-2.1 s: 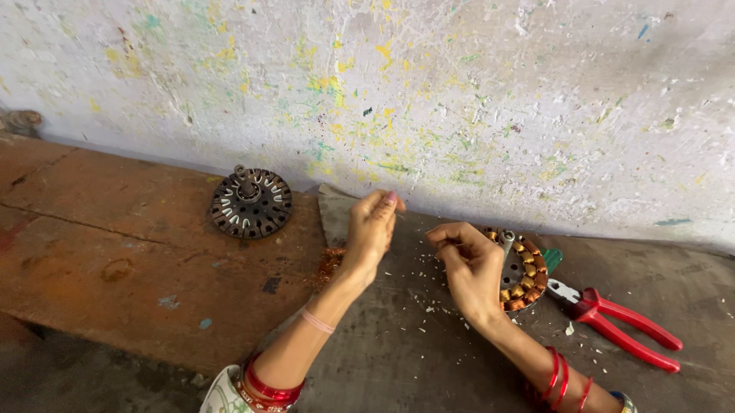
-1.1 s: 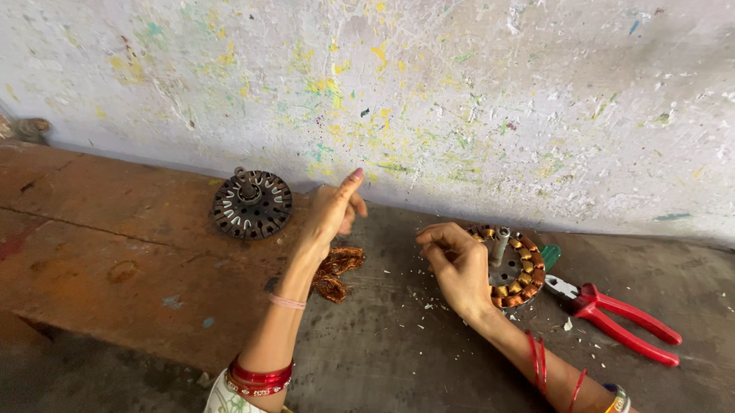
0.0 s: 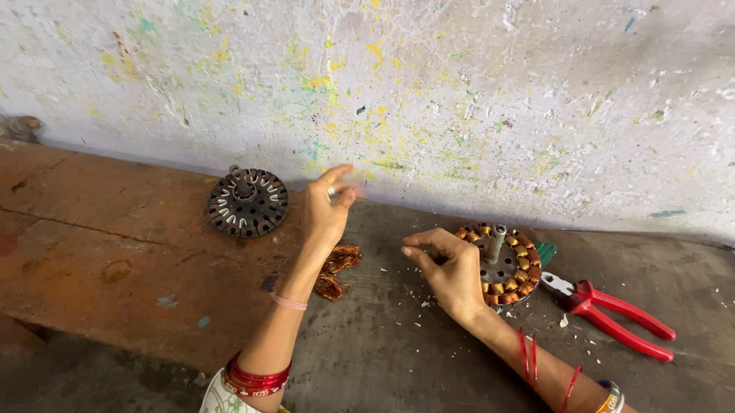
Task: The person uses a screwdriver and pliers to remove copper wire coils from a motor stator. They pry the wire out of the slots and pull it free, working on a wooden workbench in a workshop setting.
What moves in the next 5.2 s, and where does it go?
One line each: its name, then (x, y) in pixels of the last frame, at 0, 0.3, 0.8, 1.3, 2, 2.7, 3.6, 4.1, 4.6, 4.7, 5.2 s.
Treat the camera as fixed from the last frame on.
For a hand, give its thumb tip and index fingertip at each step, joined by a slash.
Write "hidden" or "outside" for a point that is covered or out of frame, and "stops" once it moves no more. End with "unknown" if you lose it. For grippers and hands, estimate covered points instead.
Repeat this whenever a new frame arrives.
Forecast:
motor stator with copper coils: (495, 263) (495, 263) (498, 268) (492, 261) (492, 261) (492, 261) (460, 253) stops
left hand: (354, 186)/(351, 162) (370, 205)/(374, 167) (463, 258)/(481, 217) (442, 230)/(464, 219) (398, 181)/(408, 171) (439, 220)/(454, 205) (439, 220)/(440, 209) (457, 239)/(460, 223) (455, 241)/(461, 226) (456, 243)/(463, 224) (463, 223)/(456, 229)
right hand: (407, 250)/(409, 241) (408, 238)/(407, 230) (521, 181)/(517, 172) (518, 345)/(457, 320) (449, 307)/(436, 299) (490, 231)/(509, 209) (482, 224)/(464, 218) (498, 234)/(482, 210) (474, 289)/(474, 257) (468, 281)/(469, 257) (493, 258)/(490, 246)

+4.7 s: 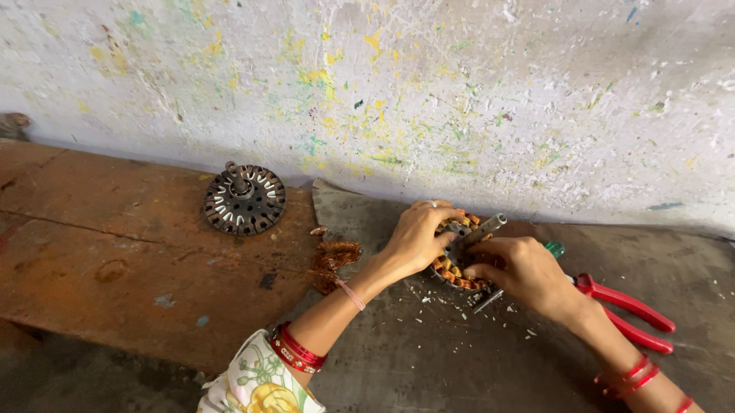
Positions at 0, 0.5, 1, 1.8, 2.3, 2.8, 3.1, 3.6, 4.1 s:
red-handled pliers: (597, 296) (597, 296) (597, 296) (597, 296) (597, 296) (597, 296) (597, 296) (598, 294) (558, 215)
left hand: (454, 237)/(461, 218) (461, 217)/(454, 223) (473, 292)/(474, 262) (489, 276)/(521, 267) (640, 383)/(623, 353) (509, 247)/(512, 242) (495, 253)/(484, 191) (468, 228)/(468, 229) (461, 215)/(455, 224)
right hand: (467, 275)/(468, 251) (493, 252)/(489, 240) (492, 255)/(491, 253) (613, 146)/(597, 153) outside/(696, 33) (520, 201)/(512, 197) (573, 299)/(571, 264) (602, 325)/(593, 273) (554, 236)/(541, 213)

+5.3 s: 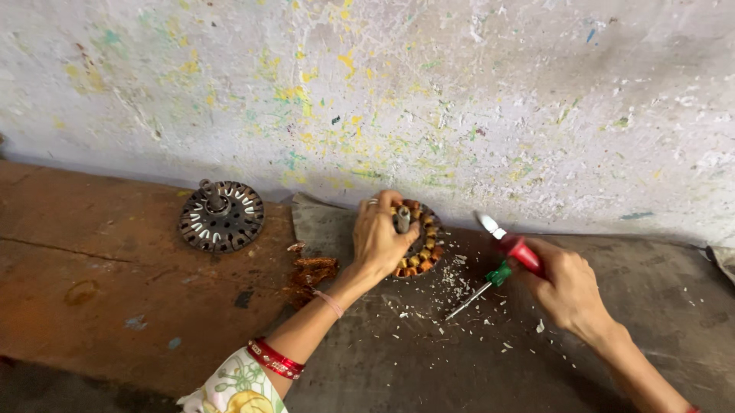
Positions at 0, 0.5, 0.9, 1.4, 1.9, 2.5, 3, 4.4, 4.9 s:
red-handled pliers: (520, 250) (486, 278) (482, 281) (482, 280) (476, 290) (485, 282) (483, 275) (494, 279) (493, 285)
left hand: (416, 225)/(400, 206) (417, 229)/(396, 196) (413, 236)/(398, 198) (418, 238)/(404, 197) (416, 237)/(414, 194) (417, 237)/(402, 196) (412, 233)/(399, 201) (418, 230)/(401, 199) (415, 228)/(391, 195)
right hand: (514, 264)/(516, 253) (505, 284)/(504, 268) (497, 283)/(503, 276) (510, 284)/(500, 259) (482, 313)/(480, 275) (507, 295)/(512, 289) (504, 290)/(516, 290) (500, 295)/(509, 277) (497, 298)/(504, 288)

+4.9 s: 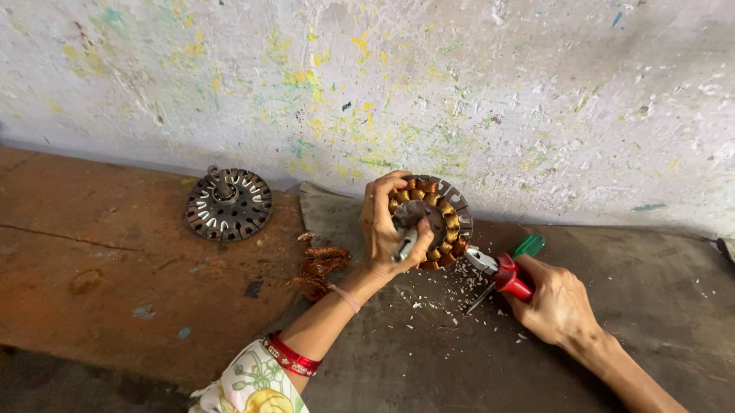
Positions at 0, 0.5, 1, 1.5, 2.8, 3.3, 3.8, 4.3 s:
red-handled pliers: (510, 276) (551, 255) (515, 266) (514, 264) (510, 272) (509, 281) (503, 276) (501, 274)
left hand: (428, 218)/(403, 184) (422, 221)/(404, 186) (419, 214)/(403, 182) (433, 222)/(420, 193) (441, 230)/(433, 206) (426, 228)/(419, 198) stops
right hand: (510, 290)/(516, 280) (527, 265)/(532, 277) (519, 281)/(529, 255) (514, 282)/(530, 252) (507, 285)/(525, 259) (513, 295)/(517, 275) (516, 297)/(513, 260) (515, 294)/(512, 250)

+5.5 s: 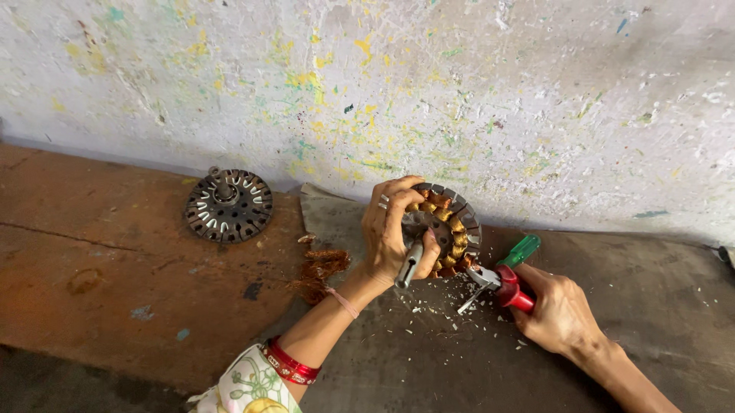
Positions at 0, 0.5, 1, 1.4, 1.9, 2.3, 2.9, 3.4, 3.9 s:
motor stator with copper coils: (436, 231) (431, 239) (437, 259) stops
red-handled pliers: (511, 289) (508, 303) (501, 308) stops
left hand: (425, 232)/(419, 198) (425, 231)/(414, 199) (441, 250)/(425, 207) (444, 252)/(429, 213) (443, 249)/(426, 214) (444, 248)/(426, 220) stops
right hand: (517, 306)/(512, 278) (494, 330)/(509, 275) (483, 300)/(483, 271) (482, 289)/(478, 274) (479, 282)/(478, 269) (488, 268)/(483, 259) (484, 284)/(474, 265) (481, 274)/(483, 268) (479, 259)/(481, 261)

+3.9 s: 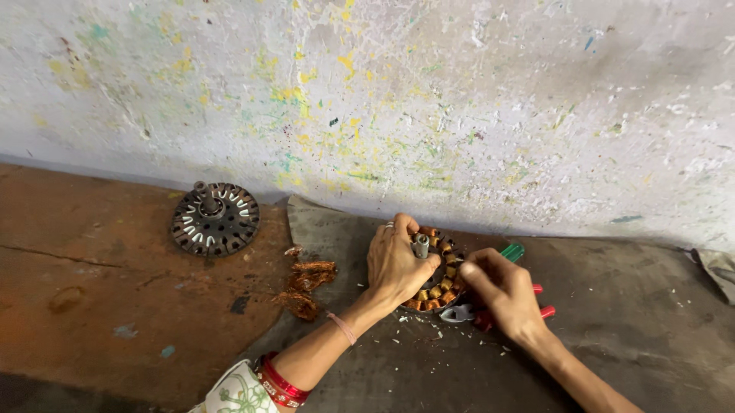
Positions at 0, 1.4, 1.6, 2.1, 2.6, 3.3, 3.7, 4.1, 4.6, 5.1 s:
right hand: (464, 268)/(466, 270) (471, 283)/(464, 268) (479, 291)/(467, 269) (479, 319)/(464, 274) (471, 298)/(467, 275) (469, 288)/(473, 273) (465, 281)/(469, 265) (487, 272)/(479, 258) (471, 282)/(473, 269) (487, 269)/(485, 265)

